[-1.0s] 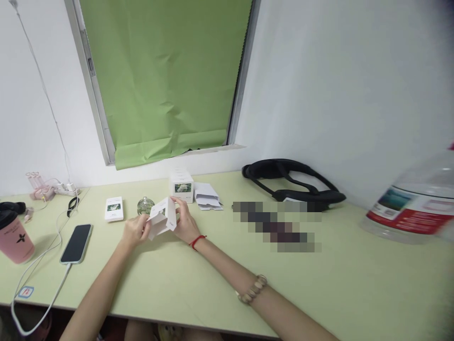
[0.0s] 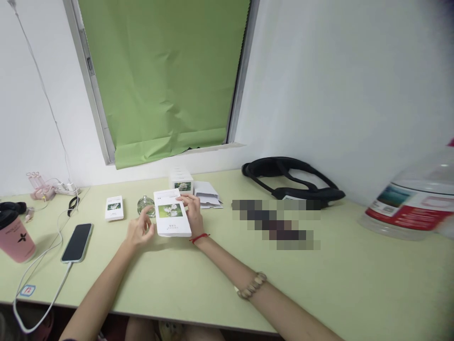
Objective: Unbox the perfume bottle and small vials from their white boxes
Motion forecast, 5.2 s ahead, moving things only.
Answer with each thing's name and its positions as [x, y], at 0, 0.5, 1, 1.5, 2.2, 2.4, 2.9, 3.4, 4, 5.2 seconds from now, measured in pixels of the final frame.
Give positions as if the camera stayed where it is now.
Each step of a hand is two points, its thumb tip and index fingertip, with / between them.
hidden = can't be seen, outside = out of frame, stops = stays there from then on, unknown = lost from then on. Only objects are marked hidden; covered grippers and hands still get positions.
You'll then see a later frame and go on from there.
empty white perfume carton with flower picture: [171, 214] [167, 221] [107, 200] [112, 204] stops
left hand: [153, 224]/[153, 207] [158, 218]/[158, 224] [99, 203]/[105, 204] [108, 206]/[100, 203] [104, 207]/[102, 201] [108, 204]/[104, 200] [121, 211]/[110, 202] [119, 210]/[109, 202] [120, 211]/[119, 212] [124, 210]/[103, 202]
right hand: [175, 210]/[176, 200] [172, 212]/[169, 204] [174, 210]/[173, 204] [173, 212]/[170, 208] [173, 212]/[169, 213] [173, 213]/[169, 214] [172, 214]/[169, 216] [172, 215]/[169, 218] stops

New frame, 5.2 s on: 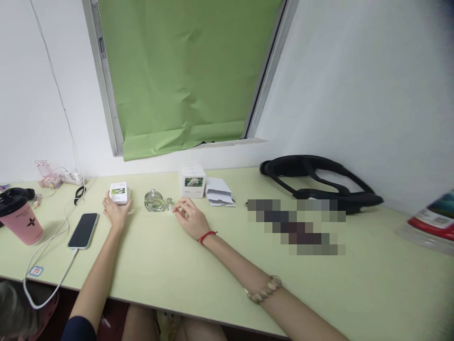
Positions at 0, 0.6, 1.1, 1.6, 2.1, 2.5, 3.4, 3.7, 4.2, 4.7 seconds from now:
left hand: [129, 201]/[109, 192] [127, 199]/[113, 192] [112, 192]/[102, 194] [120, 193]/[105, 193] [123, 198]/[108, 193] [125, 199]/[111, 192] [123, 200]/[110, 191] [124, 199]/[110, 191] stops

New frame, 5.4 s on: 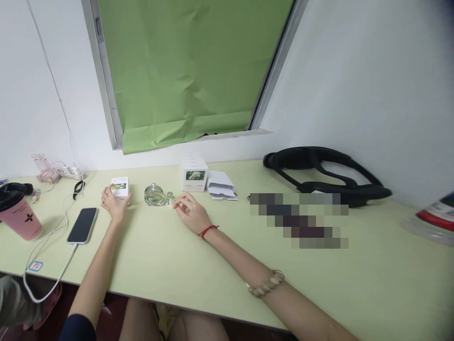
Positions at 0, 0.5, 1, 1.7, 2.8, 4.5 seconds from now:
left hand: [129, 195]/[112, 185] [129, 204]/[109, 191] [130, 203]/[109, 191] [127, 198]/[108, 189] [111, 191]/[110, 196] [109, 192]/[112, 198]
right hand: [177, 206]/[175, 210] [173, 210]/[172, 214] [170, 216]/[168, 219] [170, 218]/[167, 222] stops

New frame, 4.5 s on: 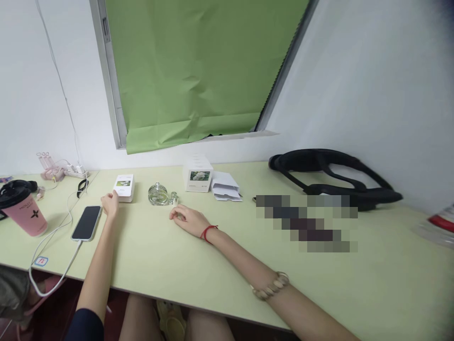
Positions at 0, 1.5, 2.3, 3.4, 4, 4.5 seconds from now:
left hand: [113, 191]/[116, 197] [111, 190]/[114, 195] [113, 190]/[112, 195] [128, 200]/[132, 202] [147, 205]/[145, 196] [147, 207]/[146, 210]
right hand: [176, 219]/[171, 221] [177, 219]/[171, 221] [177, 220]/[171, 220] [193, 208]/[189, 207] [191, 210]/[187, 209] [187, 205]/[185, 200]

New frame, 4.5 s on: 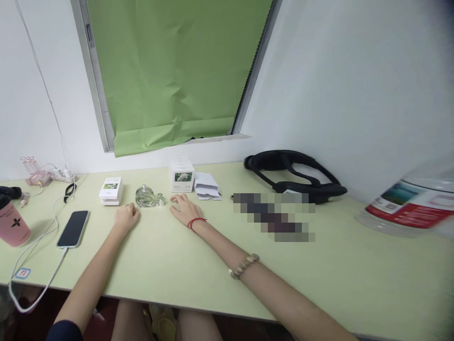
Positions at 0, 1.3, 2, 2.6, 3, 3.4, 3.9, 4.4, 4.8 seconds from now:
white perfume box with white flower picture: [183, 180] [181, 180] [179, 182] [186, 188] [187, 188] [187, 189] [187, 190] [189, 197] [184, 201]
left hand: [135, 211]/[134, 213] [137, 210]/[135, 216] [137, 211]/[135, 216] [137, 211]/[135, 216] [137, 211]/[135, 215] [137, 211]/[135, 215] [137, 211]/[135, 216] [137, 211]/[136, 216] [147, 209]/[146, 211]
right hand: [173, 206]/[171, 202] [184, 194]/[193, 174] [182, 193]/[194, 178] [189, 188]/[197, 179] [186, 187]/[194, 176] [187, 189]/[194, 180] [193, 191]/[199, 182] [199, 191]/[195, 186] [193, 191]/[188, 187]

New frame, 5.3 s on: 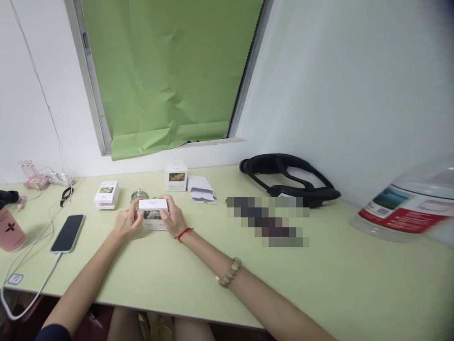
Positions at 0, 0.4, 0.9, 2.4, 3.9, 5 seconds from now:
white perfume box with white flower picture: [153, 214] [154, 214] [154, 213] [149, 220] [146, 213] [143, 214]
left hand: [142, 212]/[141, 200] [143, 211]/[142, 201] [143, 209]/[139, 200] [149, 228]/[140, 228] [145, 225]/[147, 200] [144, 223]/[144, 198]
right hand: [159, 209]/[158, 201] [157, 207]/[156, 199] [156, 206]/[158, 198] [147, 218]/[146, 202] [154, 214]/[153, 197] [154, 211]/[143, 204]

